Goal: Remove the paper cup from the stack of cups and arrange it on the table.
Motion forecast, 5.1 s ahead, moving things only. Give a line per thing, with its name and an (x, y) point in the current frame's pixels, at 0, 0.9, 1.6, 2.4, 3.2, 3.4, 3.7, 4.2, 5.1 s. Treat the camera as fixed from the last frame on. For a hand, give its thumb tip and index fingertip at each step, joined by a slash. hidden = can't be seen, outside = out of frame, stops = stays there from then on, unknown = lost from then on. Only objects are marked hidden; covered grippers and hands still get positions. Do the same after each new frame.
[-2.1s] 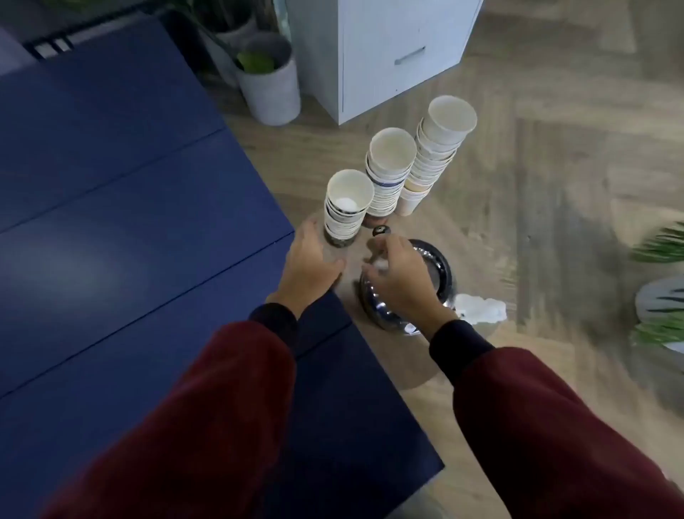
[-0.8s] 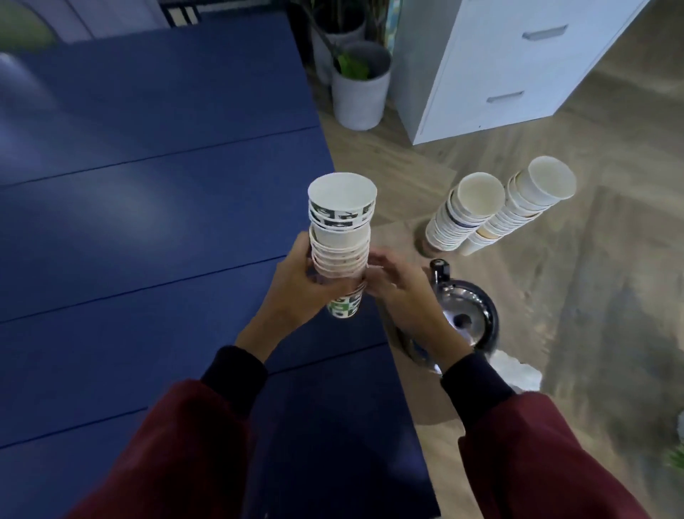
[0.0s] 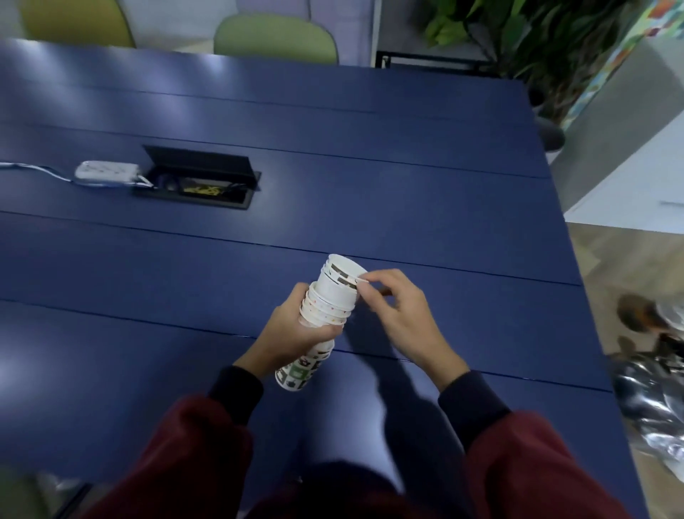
stack of paper cups with green-and-black patterned bottom cup: (318, 323) (284, 330) (281, 334) (289, 332) (279, 347) (283, 342) (306, 340) (364, 342) (379, 330)
tall white paper cup: hidden hidden hidden hidden hidden hidden hidden (420, 269) (439, 222)
left hand: (342, 329)/(327, 299) (307, 313)/(290, 261) (309, 318)/(298, 272) (309, 310)/(299, 283) (300, 323)/(292, 299) (306, 318)/(295, 293) (338, 319)/(329, 281) (400, 322)/(393, 290) (410, 298)/(399, 287)
right hand: (361, 285)/(353, 283) (371, 245)/(374, 248) (316, 267)/(316, 280) (318, 257)/(314, 260) (319, 262)/(315, 265) (322, 269)/(314, 260) (342, 284)/(343, 298) (437, 265)/(437, 285) (440, 244)/(428, 229)

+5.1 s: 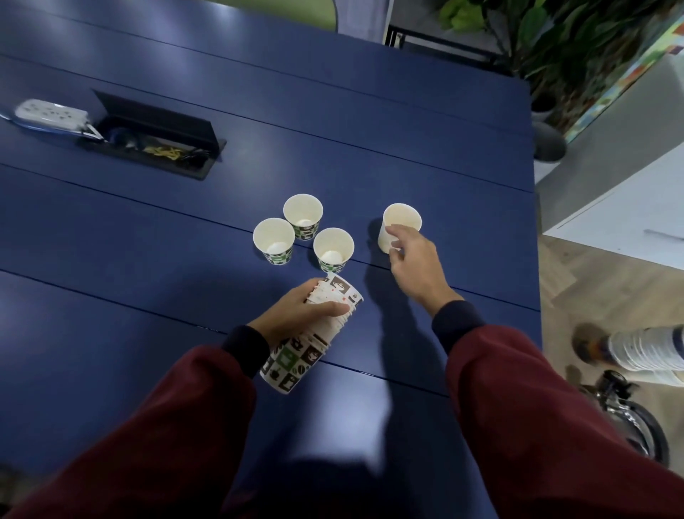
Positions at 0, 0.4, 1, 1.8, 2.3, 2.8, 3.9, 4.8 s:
stack of paper cups with green-and-black patterned bottom cup: (310, 335) (316, 340) (319, 335) (324, 335) (296, 311) (291, 291) (291, 291) (259, 294)
green-and-black patterned paper cup: (342, 289) (352, 294) (463, 245) (461, 250) stops
white paper cup with orange dots: hidden hidden hidden hidden (388, 279) (378, 298) (370, 281) (366, 282)
white paper cup with orange dots: hidden hidden hidden hidden (419, 273) (408, 293) (420, 280) (419, 281)
left hand: (348, 306)/(343, 291) (359, 316)/(360, 298) (362, 308)/(357, 305) (367, 316)/(365, 307) (334, 294)/(305, 267) (333, 291)/(290, 256) (398, 309)/(363, 262) (271, 326)/(263, 289)
right hand: (397, 250)/(387, 232) (362, 288)/(370, 318) (462, 268)/(457, 252) (374, 293)/(374, 316) (437, 270)/(423, 287) (420, 289)/(410, 304) (428, 293)/(428, 284) (257, 306)/(276, 317)

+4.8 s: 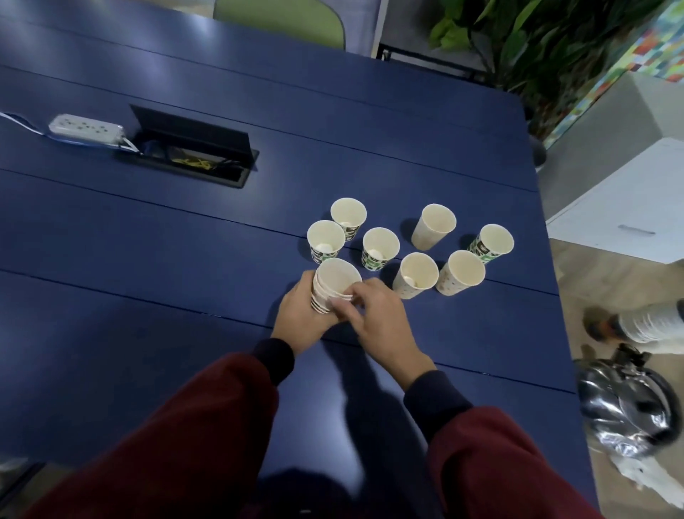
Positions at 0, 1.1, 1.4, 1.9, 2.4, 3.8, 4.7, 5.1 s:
stack of paper cups with green-and-black patterned bottom cup: (333, 286) (258, 327) (266, 327) (315, 350) (382, 353) (403, 354) (388, 355) (394, 342)
white paper cup: (338, 277) (360, 276) (338, 279) stops
white paper cup with orange dots: hidden hidden hidden (350, 324) (501, 303) (508, 276) stops
white paper cup: hidden hidden hidden hidden hidden (497, 303) (486, 314) (486, 314)
left hand: (351, 313)/(331, 283) (298, 317)/(281, 312) (305, 322)/(289, 312) (360, 353)/(348, 336) (417, 339)/(398, 328) (436, 365)/(402, 334) (419, 365)/(387, 334) (414, 362)/(393, 329)
right hand: (333, 297)/(347, 307) (357, 288)/(356, 296) (339, 291)/(347, 276) (364, 319)/(366, 349) (509, 311)/(500, 313) (494, 315)/(491, 329) (466, 309)/(462, 330) (444, 341)/(443, 331)

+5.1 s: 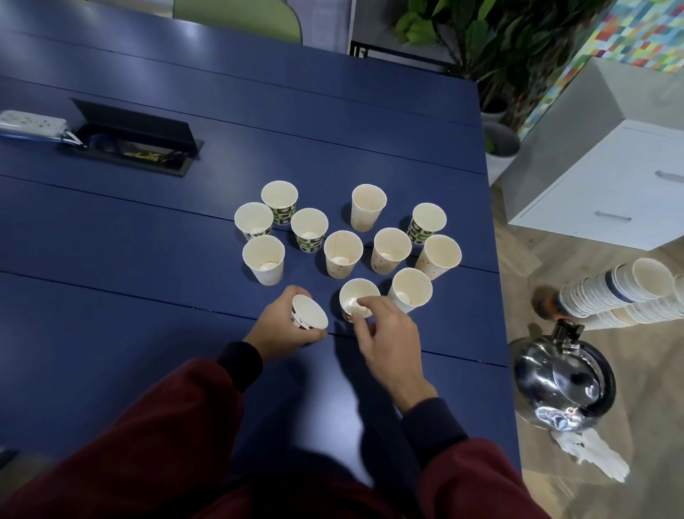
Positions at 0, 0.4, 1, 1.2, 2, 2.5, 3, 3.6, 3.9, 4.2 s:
stack of paper cups with green-and-black patterned bottom cup: (307, 316) (294, 335) (213, 278) (216, 264) stops
green-and-black patterned paper cup: hidden (302, 319) (308, 285) (303, 282) stops
stack of paper cups with blue-and-orange bottom cup: (604, 290) (604, 290) (604, 290) (604, 290) (604, 290) (604, 290) (593, 290) (598, 266) (609, 228) (486, 208)
blue-and-orange paper cup: hidden hidden hidden hidden hidden hidden hidden (637, 252) outside (554, 147)
left hand: (326, 335)/(311, 305) (316, 340)/(305, 324) (234, 287)/(194, 259) (235, 266)/(190, 236) (397, 309)/(396, 291) (537, 314)/(537, 299) (607, 323)/(604, 292) (604, 294)/(603, 273) (655, 262)/(612, 223) (520, 223)/(518, 167)
right hand: (356, 314)/(358, 305) (307, 318)/(317, 343) (294, 302)/(296, 301) (290, 302)/(294, 291) (432, 336)/(428, 334) (583, 348)/(576, 344) (597, 310)/(619, 306) (623, 277)/(627, 272) (660, 230)/(655, 226) (533, 201)/(512, 205)

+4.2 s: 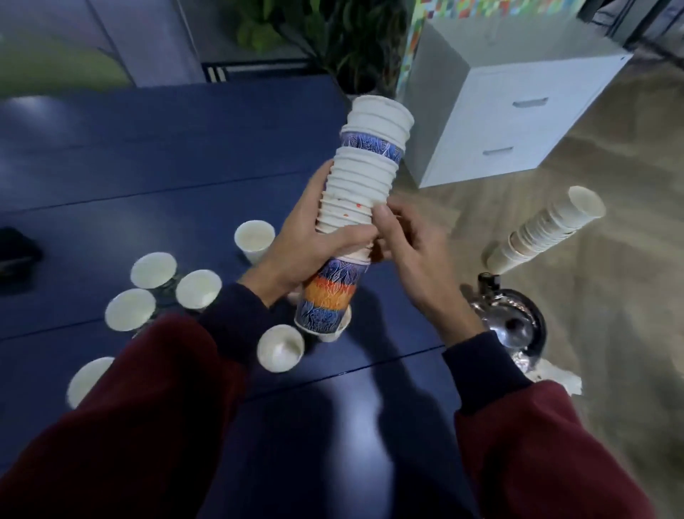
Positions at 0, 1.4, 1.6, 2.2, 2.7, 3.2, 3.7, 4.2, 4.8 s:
stack of paper cups with blue-and-orange bottom cup: (353, 214) outside outside outside outside (23, 427) (118, 361) (120, 359) (81, 378)
white paper cup: hidden hidden hidden (12, 339) (45, 349) (36, 355) stops
white paper cup with orange dots: hidden hidden hidden hidden hidden outside (147, 209) (181, 235) (181, 235)
blue-and-orange paper cup: (372, 144) outside outside outside outside (39, 338) (128, 280) (135, 278) (91, 230)
left hand: (372, 232)/(352, 173) outside outside outside outside (11, 398)/(16, 341) (111, 313)/(111, 282) (122, 305)/(126, 288) (77, 315)/(86, 302)
right hand: (374, 206)/(365, 211) (22, 332)/(19, 328) (1, 340)/(0, 322) outside (23, 380)/(16, 367) (2, 334)/(26, 363) (156, 210)/(173, 231) (138, 242)/(149, 259) (84, 196)/(105, 224)

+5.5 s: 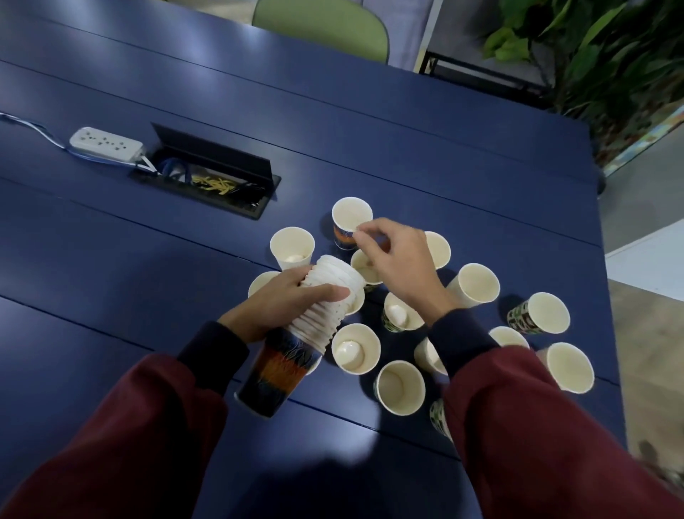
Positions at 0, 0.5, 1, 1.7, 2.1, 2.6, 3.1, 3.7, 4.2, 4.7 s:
stack of paper cups with blue-and-orange bottom cup: (300, 336) (373, 357) (376, 338) (394, 349) (391, 354) (386, 343) (409, 326) (336, 334) (314, 299) (312, 320)
tall white paper cup: hidden (428, 279) (492, 229) (476, 238) stops
tall white paper cup: hidden hidden hidden (436, 283) (553, 244) (522, 263) stops
tall white paper cup: hidden hidden hidden hidden hidden hidden hidden (401, 255) (409, 201) (403, 216)
left hand: (345, 290)/(347, 288) (426, 321)/(422, 313) (428, 290)/(428, 288) (455, 308)/(453, 308) (447, 297)/(441, 299) (435, 280)/(422, 279) (442, 275)/(434, 271) (381, 298)/(379, 276) (351, 260)/(354, 259) (357, 283)/(362, 276)
right hand: (359, 232)/(357, 235) (453, 270)/(452, 290) (504, 252)/(494, 240) (463, 286)/(462, 309) (573, 254)/(567, 263) (487, 275)/(481, 281) (401, 335)/(451, 263) (432, 241)/(427, 264) (420, 219)/(412, 216) (372, 267)/(369, 294)

